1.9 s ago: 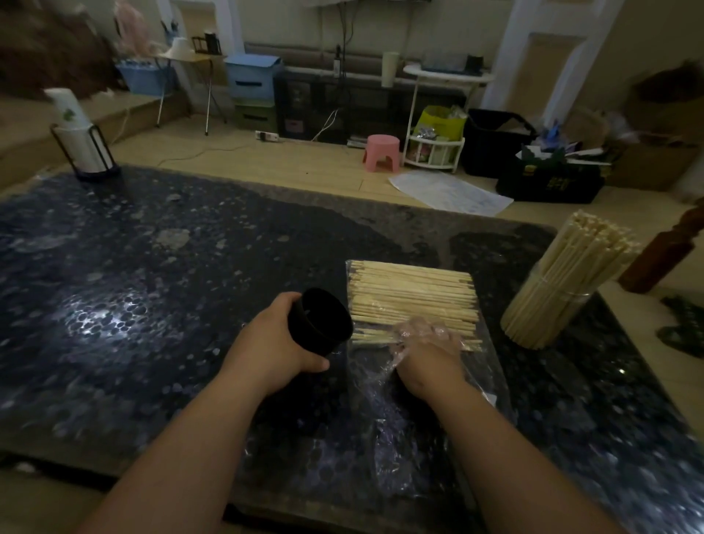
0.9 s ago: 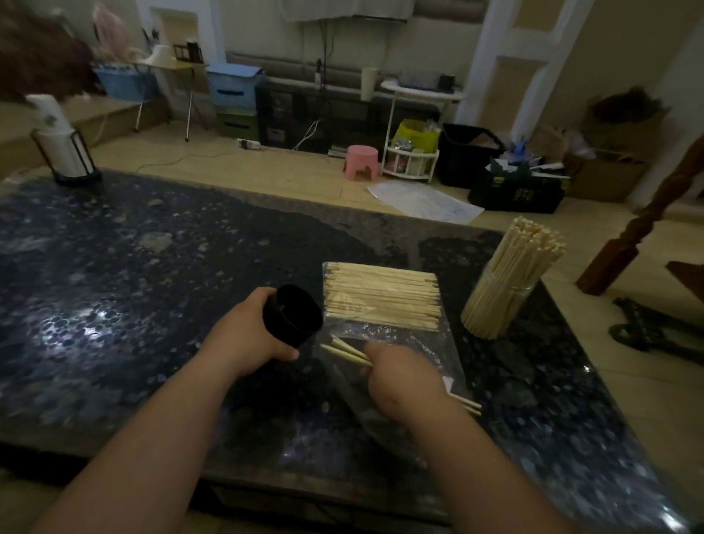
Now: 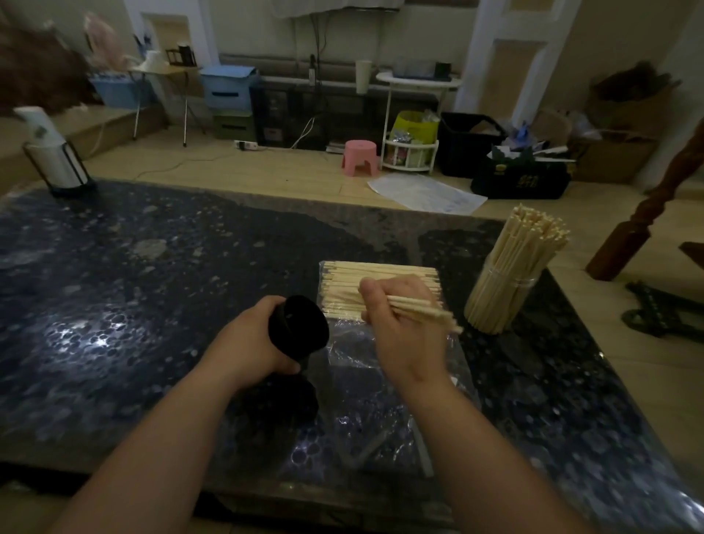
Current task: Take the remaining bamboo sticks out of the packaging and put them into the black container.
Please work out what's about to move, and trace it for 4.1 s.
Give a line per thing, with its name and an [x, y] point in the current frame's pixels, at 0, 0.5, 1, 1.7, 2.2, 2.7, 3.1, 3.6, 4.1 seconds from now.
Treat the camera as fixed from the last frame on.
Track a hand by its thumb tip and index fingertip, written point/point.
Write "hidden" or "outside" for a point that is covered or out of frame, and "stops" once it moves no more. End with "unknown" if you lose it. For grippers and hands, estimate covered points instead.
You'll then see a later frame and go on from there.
black cylindrical container: [296, 329] [297, 328] [289, 322] [284, 310] [288, 306] [287, 307] [288, 309] stops
small bunch of bamboo sticks: [398, 307] [349, 325] [340, 316] [336, 296] [339, 288] [338, 289] [339, 294] [344, 298] [343, 300]
small bunch of bamboo sticks: hidden hidden hidden hidden hidden [384, 323] [390, 356] [399, 385] [399, 381]
left hand: [297, 372]/[288, 302] [298, 370]/[294, 299] [292, 364]/[282, 297] [297, 347]/[269, 287] [303, 340]/[273, 283] [300, 342]/[270, 285] [301, 344]/[272, 284] [303, 349]/[275, 286] [298, 353]/[273, 289]
right hand: [366, 276]/[360, 303] [357, 300]/[363, 304] [399, 303]/[386, 309] [368, 360]/[358, 322] [352, 342]/[359, 317] [354, 330]/[360, 314] [366, 348]/[360, 338] [377, 385]/[380, 362] [353, 369]/[364, 370]

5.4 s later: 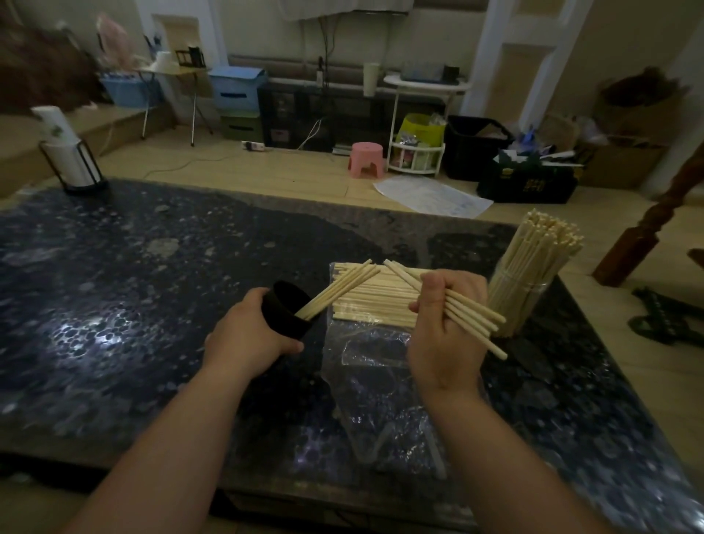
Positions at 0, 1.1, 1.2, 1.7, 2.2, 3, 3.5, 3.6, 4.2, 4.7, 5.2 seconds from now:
black cylindrical container: [286, 312] [299, 315] [299, 314] [294, 312] [290, 309] [290, 301] [293, 301] [292, 302] [298, 306] [297, 311] [304, 311]
small bunch of bamboo sticks: [445, 303] [382, 312] [367, 310] [348, 305] [344, 295] [342, 283] [346, 282] [345, 282] [351, 288] [354, 295] [359, 301]
small bunch of bamboo sticks: hidden hidden hidden hidden hidden [392, 324] [397, 337] [399, 343] [408, 379] [422, 394] [417, 335]
left hand: [303, 348]/[267, 292] [313, 354]/[288, 292] [314, 354]/[289, 291] [311, 350]/[281, 289] [311, 343]/[276, 287] [311, 331]/[275, 282] [312, 332]/[277, 282] [312, 333]/[276, 282] [317, 339]/[280, 282] [316, 345]/[279, 285] [321, 349]/[290, 289]
right hand: [435, 267]/[417, 281] [374, 293]/[383, 294] [396, 286]/[401, 290] [412, 298]/[405, 300] [386, 361]/[371, 362] [359, 339]/[367, 306] [368, 334]/[368, 338] [370, 340]/[368, 348] [379, 376]/[381, 351] [363, 379]/[375, 371] [398, 302]/[411, 330]

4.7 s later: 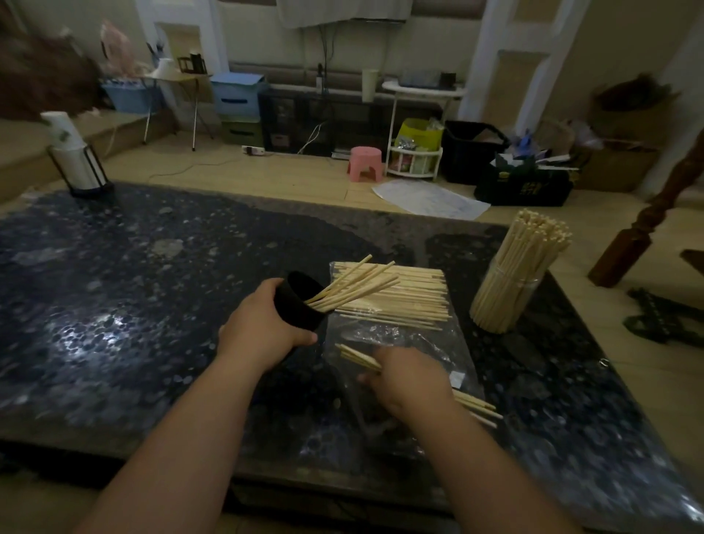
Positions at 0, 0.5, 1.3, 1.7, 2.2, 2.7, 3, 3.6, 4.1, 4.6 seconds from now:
small bunch of bamboo sticks: [418, 384] [413, 324] [400, 294] [379, 303] [371, 298] [367, 302] [362, 301] [359, 303] [356, 300] [351, 287]
left hand: [317, 338]/[282, 281] [322, 342]/[292, 285] [316, 344]/[292, 287] [319, 345]/[296, 286] [318, 341]/[289, 284] [319, 345]/[295, 288] [317, 344]/[292, 286] [317, 344]/[291, 286] [318, 342]/[290, 285] [318, 332]/[284, 282]
right hand: [362, 370]/[374, 363] [394, 293]/[407, 320] [402, 270]/[395, 285] [428, 276]/[413, 279] [434, 262]/[420, 269] [408, 270]/[400, 278] [395, 277]/[400, 286] [411, 288]/[405, 275] [420, 293]/[412, 285] [392, 355]/[375, 367]

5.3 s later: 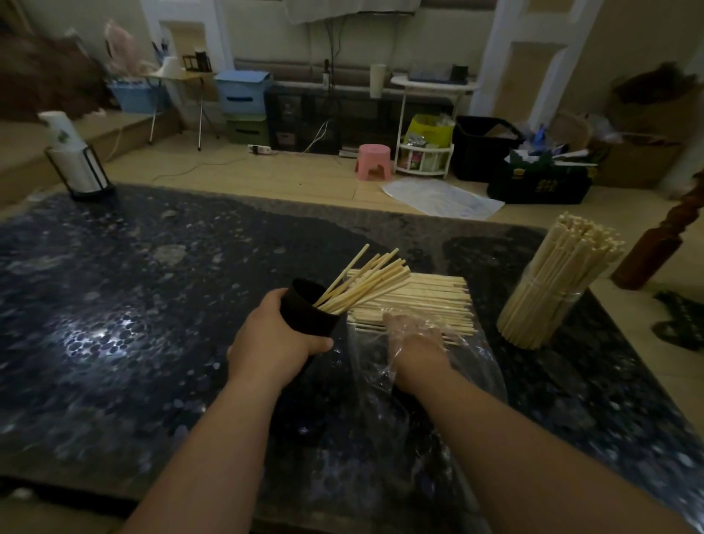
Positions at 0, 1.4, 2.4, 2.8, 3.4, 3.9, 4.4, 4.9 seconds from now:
black cylindrical container: [308, 312] [311, 317] [309, 324] [315, 336] [322, 337] [323, 335] [324, 335] [319, 331]
small bunch of bamboo sticks: [365, 286] [370, 296] [371, 306] hidden hidden hidden hidden hidden
small bunch of bamboo sticks: [416, 334] [430, 381] [446, 385] [454, 345] [437, 319] [423, 318] [398, 325] [381, 321]
left hand: [333, 341]/[289, 291] [335, 351]/[294, 295] [329, 362]/[290, 298] [329, 380]/[302, 309] [331, 381]/[313, 311] [334, 378]/[314, 307] [336, 379]/[315, 308] [338, 370]/[309, 303]
right hand: [384, 363]/[384, 311] [396, 379]/[404, 357] [396, 368]/[402, 364] [429, 303]/[439, 324] [413, 282]/[413, 305] [427, 287]/[428, 299] [459, 290]/[435, 284] [458, 284]/[438, 285]

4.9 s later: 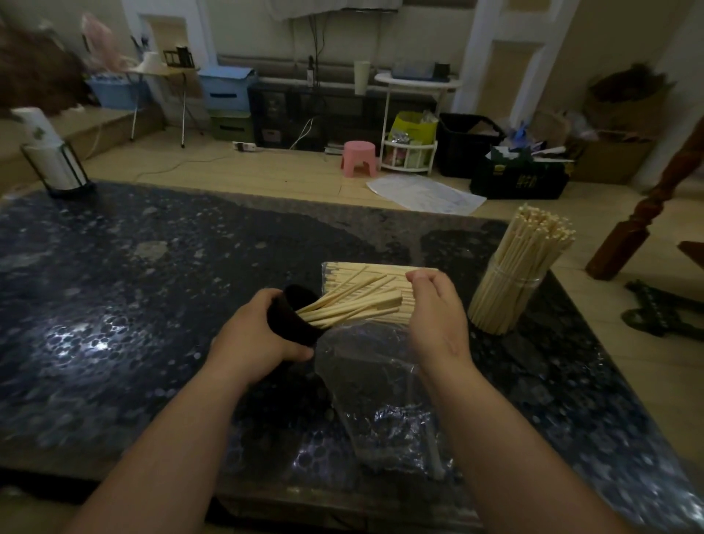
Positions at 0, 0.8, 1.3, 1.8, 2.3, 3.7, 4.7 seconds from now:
black cylindrical container: [294, 318] [292, 308] [287, 303] [288, 300] [291, 302] [285, 309] [295, 317]
small bunch of bamboo sticks: [353, 308] [352, 294] [350, 291] [347, 283] [350, 286] hidden hidden
small bunch of bamboo sticks: hidden hidden hidden [388, 315] [383, 329] [398, 357] [400, 294]
left hand: [311, 354]/[285, 292] [314, 338]/[277, 279] [307, 333]/[274, 278] [309, 326]/[270, 276] [312, 329]/[277, 279] [308, 340]/[269, 288] [310, 356]/[286, 295]
right hand: [420, 270]/[402, 272] [389, 345]/[383, 360] [370, 359]/[377, 326] [358, 348]/[365, 309] [364, 335]/[365, 331] [352, 345]/[367, 349] [394, 265]/[397, 281]

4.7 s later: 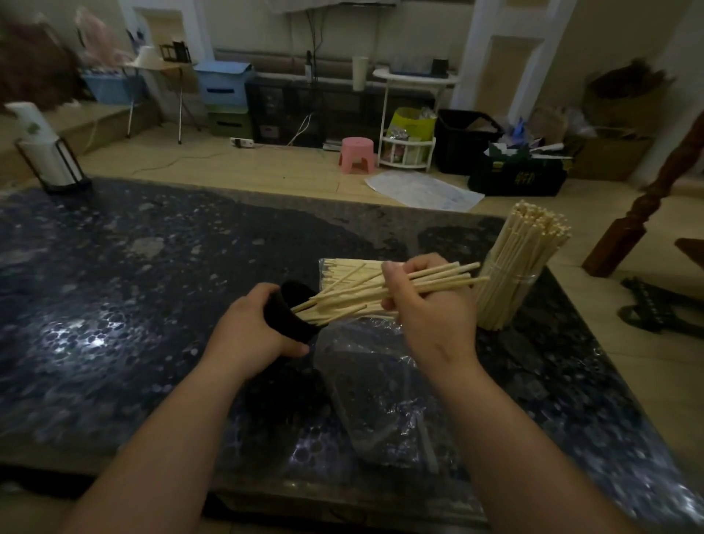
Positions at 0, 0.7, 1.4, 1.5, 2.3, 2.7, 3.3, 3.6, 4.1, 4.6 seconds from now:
black cylindrical container: [292, 313] [296, 319] [296, 318] [294, 315] [279, 301] [281, 293] [291, 297] [287, 295] [287, 296] [289, 306]
small bunch of bamboo sticks: [396, 290] [364, 305] [355, 307] [351, 306] hidden hidden hidden hidden hidden hidden
small bunch of bamboo sticks: hidden hidden hidden hidden hidden [381, 313] [383, 312] [384, 325] [395, 356] [409, 370]
left hand: [307, 352]/[283, 291] [307, 358]/[296, 296] [307, 358]/[296, 295] [308, 354]/[293, 291] [304, 326]/[270, 275] [307, 310]/[265, 265] [315, 314]/[278, 271] [313, 314]/[274, 270] [310, 316]/[275, 271] [313, 327]/[275, 274]
right hand: [390, 260]/[393, 277] [400, 277]/[400, 284] [411, 267]/[395, 264] [420, 258]/[398, 266] [385, 372]/[368, 346] [358, 342]/[357, 306] [351, 326]/[361, 303] [357, 333]/[367, 329] [373, 353]/[372, 338] [366, 356]/[376, 355]

